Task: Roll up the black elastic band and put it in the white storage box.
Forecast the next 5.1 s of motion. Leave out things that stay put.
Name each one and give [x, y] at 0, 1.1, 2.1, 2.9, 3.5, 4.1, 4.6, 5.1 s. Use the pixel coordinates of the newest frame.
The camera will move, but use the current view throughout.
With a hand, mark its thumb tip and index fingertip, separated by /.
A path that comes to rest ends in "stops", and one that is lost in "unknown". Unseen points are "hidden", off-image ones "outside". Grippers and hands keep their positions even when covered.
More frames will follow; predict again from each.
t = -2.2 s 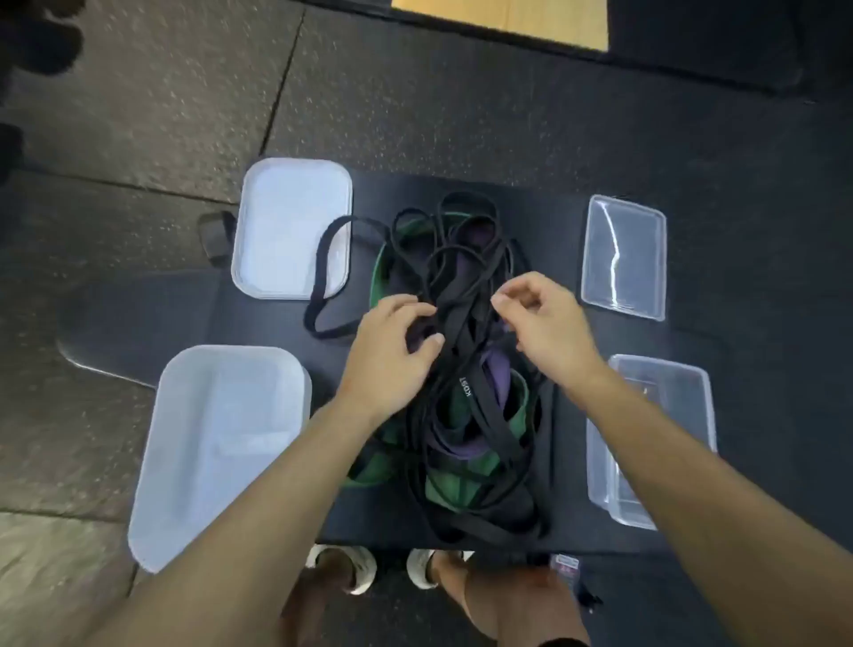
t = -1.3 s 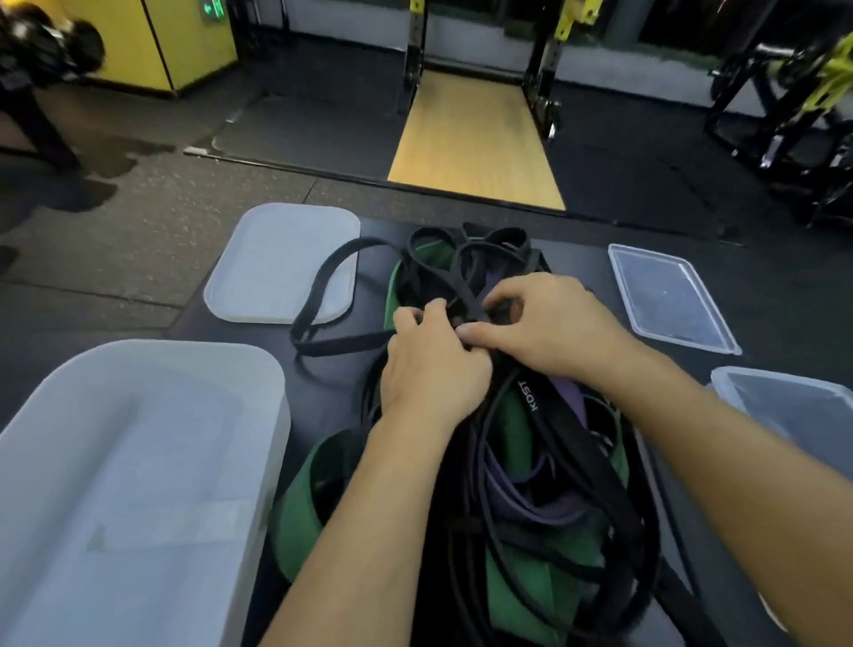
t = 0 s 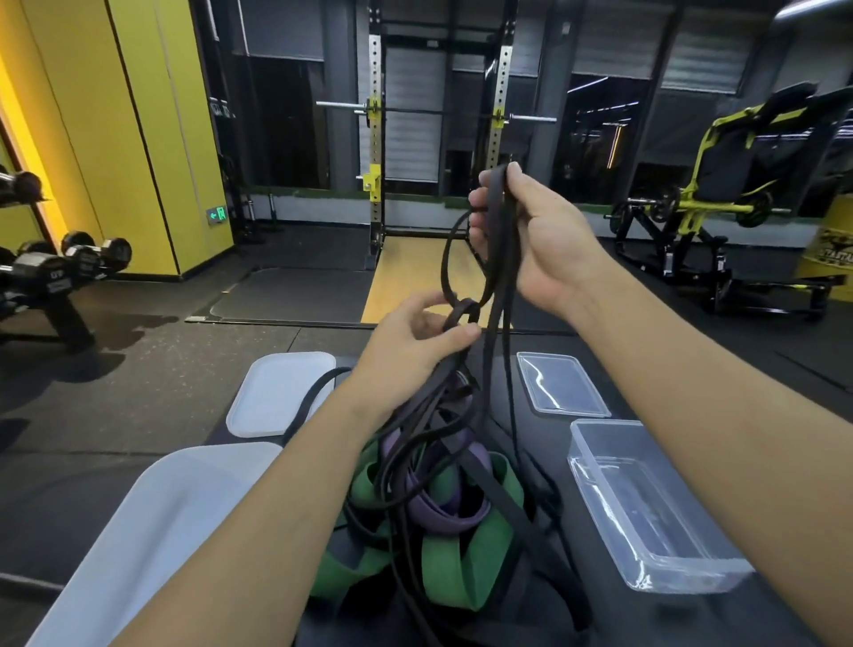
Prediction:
thin black elastic band: [486, 293] [414, 306] [387, 336] [408, 350] [350, 351] [359, 360] [403, 362] [376, 364]
left hand: [478, 327]/[459, 294] [418, 241]/[450, 230] [291, 298]/[288, 302] [452, 358]/[449, 360] [354, 290]/[354, 316] [333, 327]/[332, 349] [439, 385]/[439, 404] [398, 335]/[399, 360]
right hand: [510, 171]/[476, 184] [400, 308]/[386, 289] [427, 341]/[441, 345] [395, 304]/[381, 267] [420, 442]/[435, 457] [426, 302]/[441, 325] [394, 275]/[404, 282] [388, 425]/[367, 432]

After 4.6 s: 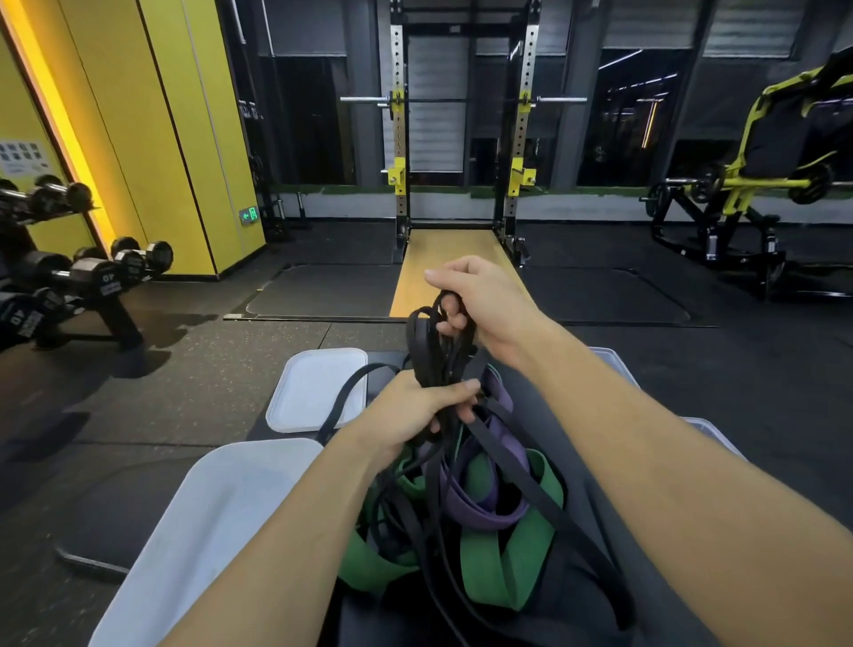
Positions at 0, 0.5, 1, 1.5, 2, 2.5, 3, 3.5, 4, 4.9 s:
thin black elastic band: [437, 360] [411, 363] [389, 376] [417, 386] [377, 395] [400, 410] [424, 386] [433, 374] [388, 367] [297, 305]
bunch of green, purple and black bands: [469, 496] [469, 496] [469, 496] [469, 496] [464, 480] [469, 476] [477, 449] [487, 422] [475, 430] [480, 409]
left hand: [475, 384]/[475, 403] [433, 333]/[434, 359] [406, 381]/[415, 386] [453, 426]/[454, 400] [398, 424]/[391, 421] [421, 438]/[421, 442] [448, 402]/[450, 404] [460, 387]/[465, 389] [419, 380]/[424, 385] [330, 289]/[329, 295]
right hand: [426, 272]/[437, 279] [424, 424]/[403, 430] [459, 396]/[455, 376] [449, 386]/[420, 377] [480, 423]/[518, 423] [470, 438]/[502, 437] [496, 413]/[485, 396] [502, 381]/[505, 361] [474, 387]/[464, 370] [503, 364]/[509, 374]

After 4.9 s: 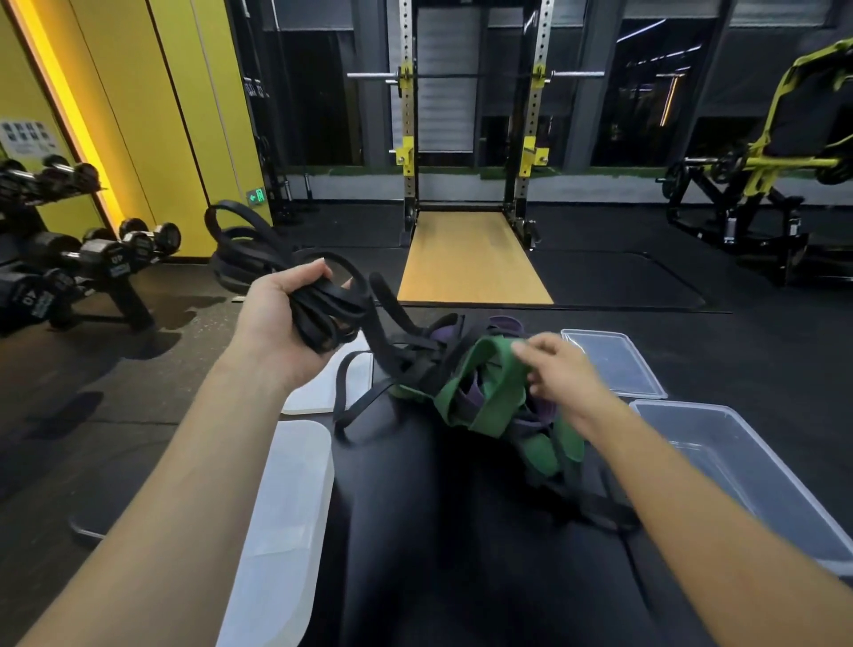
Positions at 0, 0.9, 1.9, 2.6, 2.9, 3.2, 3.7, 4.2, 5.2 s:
thin black elastic band: [296, 283] [445, 434] [413, 482] [413, 504] [411, 457] [417, 470] [426, 483] [433, 489] [435, 502]
bunch of green, purple and black bands: [486, 394] [510, 410] [503, 407] stops
left hand: [331, 267]/[330, 273] [474, 434]/[462, 428] [427, 460]/[430, 473] [426, 466]/[402, 476] [392, 390]/[382, 396] [404, 360]/[359, 322] [395, 408]/[392, 404] [433, 529]/[435, 515] [462, 547]/[453, 528]
right hand: [511, 347]/[518, 357] [539, 377]/[571, 359] [447, 532]/[467, 465] [483, 583]/[493, 576] [497, 583]/[558, 601] [500, 587]/[545, 598] [501, 578]/[533, 590] [510, 547]/[508, 531] [486, 615]/[478, 544]

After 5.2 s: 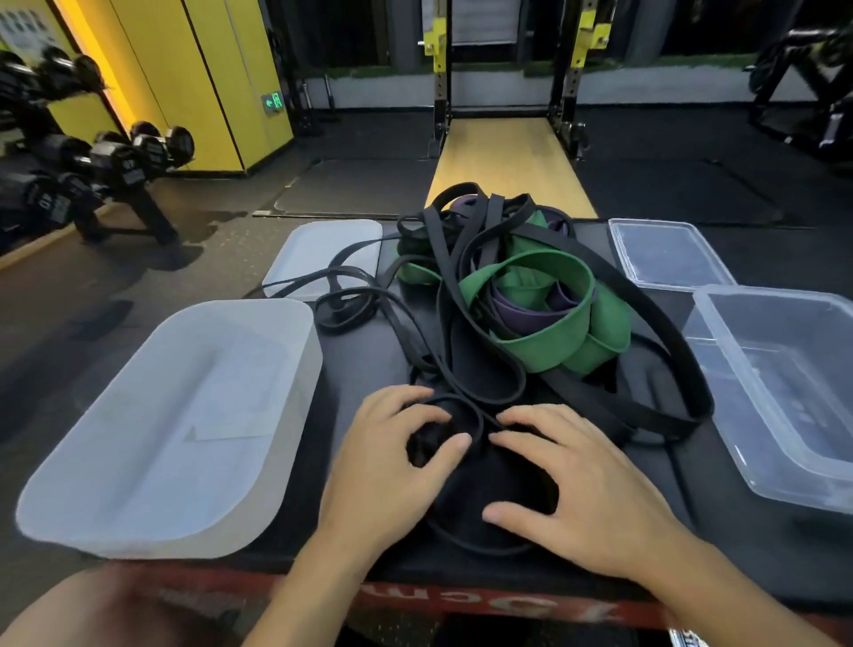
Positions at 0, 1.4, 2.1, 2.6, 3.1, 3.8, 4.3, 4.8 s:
thin black elastic band: [433, 387] [414, 396] [420, 397] [417, 401] [409, 392] stops
left hand: [463, 436]/[455, 418] [494, 485]/[508, 463] [487, 477]/[498, 472] [490, 477]/[504, 463] [488, 466]/[503, 457] [483, 468]/[488, 456] [487, 472]/[499, 463] [484, 469]/[492, 463]
right hand: [486, 511]/[485, 437] [509, 490]/[507, 480] [520, 493]/[498, 450] [511, 472]/[499, 461] [509, 467]/[507, 463] [484, 482]/[483, 462] [494, 475]/[481, 460] [482, 501]/[480, 452]

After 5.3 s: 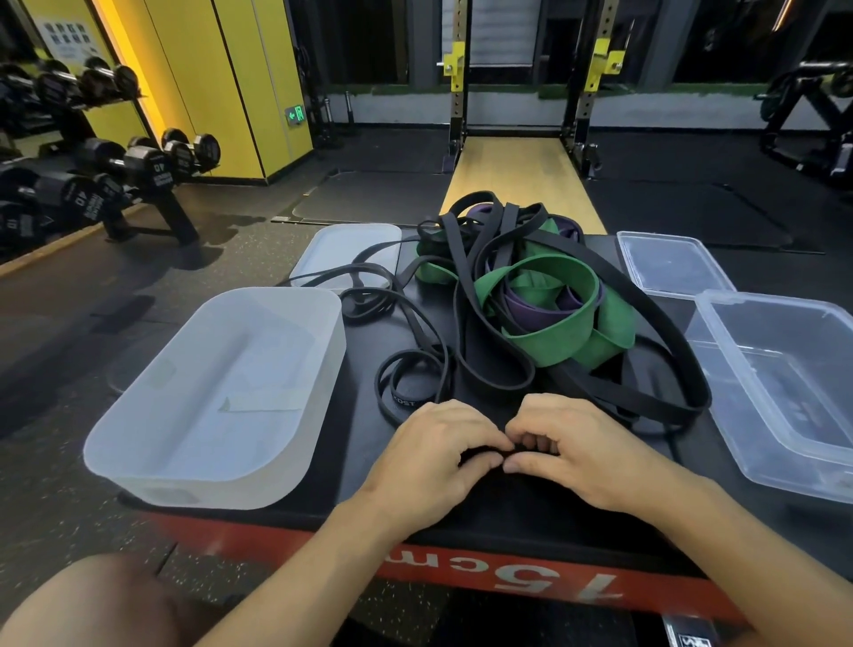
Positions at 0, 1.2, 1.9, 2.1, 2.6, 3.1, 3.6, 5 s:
thin black elastic band: [424, 376] [422, 374] [428, 373] [426, 373] [429, 368] [431, 369] [431, 370] [441, 377]
left hand: [501, 454]/[514, 443] [498, 454]/[503, 446] [501, 443]/[497, 452] [506, 441]/[486, 456] [506, 441]/[463, 431] [498, 432]/[473, 429] [501, 429]/[460, 439] [489, 423]/[483, 424]
right hand: [503, 465]/[515, 456] [490, 467]/[515, 458] [495, 471]/[500, 442] [494, 468]/[494, 442] [476, 479]/[471, 434] [492, 472]/[486, 435] [468, 463]/[502, 449] [474, 444]/[490, 428]

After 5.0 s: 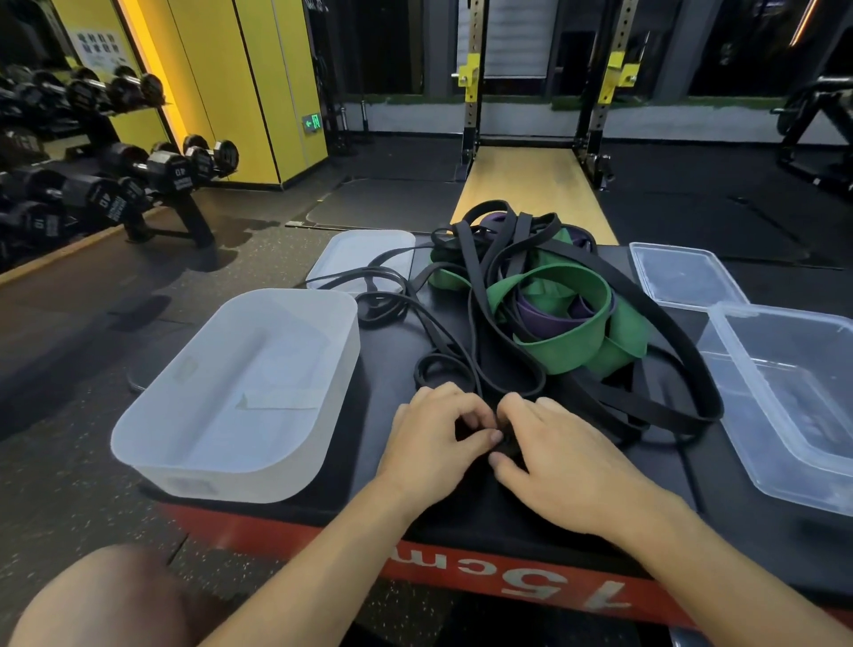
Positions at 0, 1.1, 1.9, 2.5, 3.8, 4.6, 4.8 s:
thin black elastic band: [453, 380] [461, 388] [470, 394] [469, 396] [480, 407] [517, 444] [519, 446]
left hand: [499, 427]/[494, 428] [492, 448]/[512, 441] [505, 458]/[518, 449] [506, 456]/[519, 448] [508, 462]/[517, 459] [469, 353]/[453, 261] [460, 294]/[449, 201]
right hand: [484, 447]/[501, 432] [497, 471]/[512, 436] [514, 464]/[493, 430] [500, 469]/[493, 428] [516, 482]/[506, 448] [524, 484]/[513, 452] [522, 484]/[513, 452]

